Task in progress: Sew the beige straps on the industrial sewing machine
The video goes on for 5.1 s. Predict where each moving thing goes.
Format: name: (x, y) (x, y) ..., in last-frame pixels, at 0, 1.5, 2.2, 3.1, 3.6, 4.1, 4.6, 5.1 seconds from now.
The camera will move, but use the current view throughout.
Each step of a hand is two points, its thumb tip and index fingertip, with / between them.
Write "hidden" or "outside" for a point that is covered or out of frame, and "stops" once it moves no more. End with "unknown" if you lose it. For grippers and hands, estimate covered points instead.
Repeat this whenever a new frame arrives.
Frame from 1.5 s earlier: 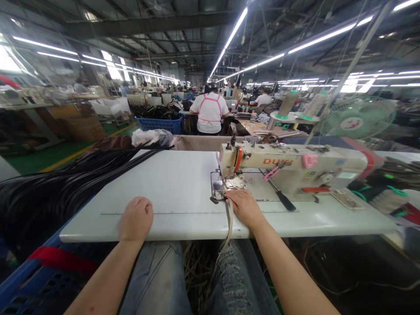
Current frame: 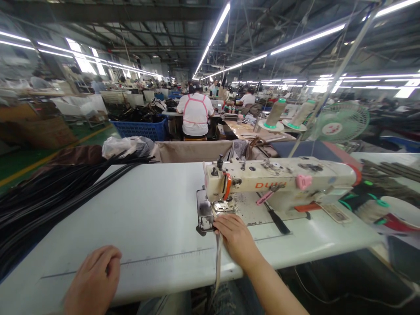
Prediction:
long beige strap: (219, 242) (223, 236) stops
left hand: (115, 261)/(119, 256) (218, 284)/(221, 279) (172, 224)/(166, 203) unknown

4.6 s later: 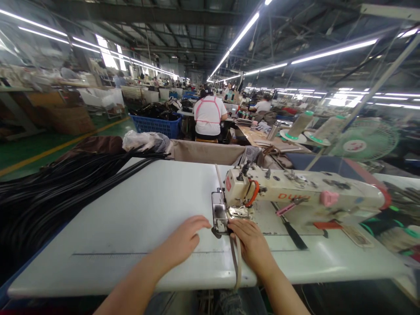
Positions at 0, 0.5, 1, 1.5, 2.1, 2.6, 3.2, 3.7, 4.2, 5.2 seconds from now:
left hand: (192, 240)/(211, 228) (219, 190)/(215, 183) (218, 183)/(216, 181) (200, 187)/(195, 187) (204, 204)/(201, 196) (210, 218)/(210, 200) (210, 219)/(208, 193) stops
right hand: (234, 232)/(226, 226) (233, 233)/(226, 226) (235, 234)/(227, 226) (233, 232)/(226, 225) (233, 233)/(226, 226) (233, 232)/(226, 225) (233, 232)/(226, 225) (233, 232)/(226, 225) (233, 233)/(226, 225) (234, 238)/(229, 234)

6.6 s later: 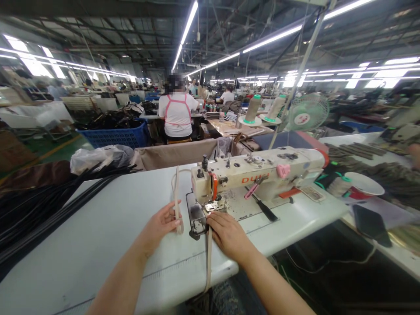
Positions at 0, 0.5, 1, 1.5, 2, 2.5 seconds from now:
left hand: (180, 219)/(179, 202) (176, 213)/(172, 209) (175, 215)/(171, 209) (172, 214)/(172, 210) (173, 216)/(175, 211) (210, 252)/(212, 249)

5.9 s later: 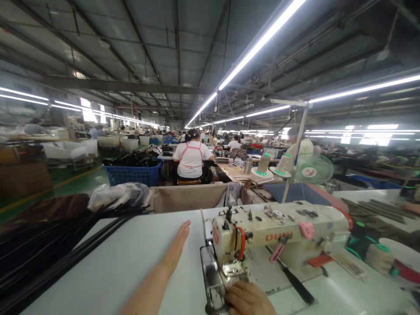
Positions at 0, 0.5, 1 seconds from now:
left hand: (187, 227)/(190, 221) (198, 283)/(203, 274) (193, 281)/(198, 274)

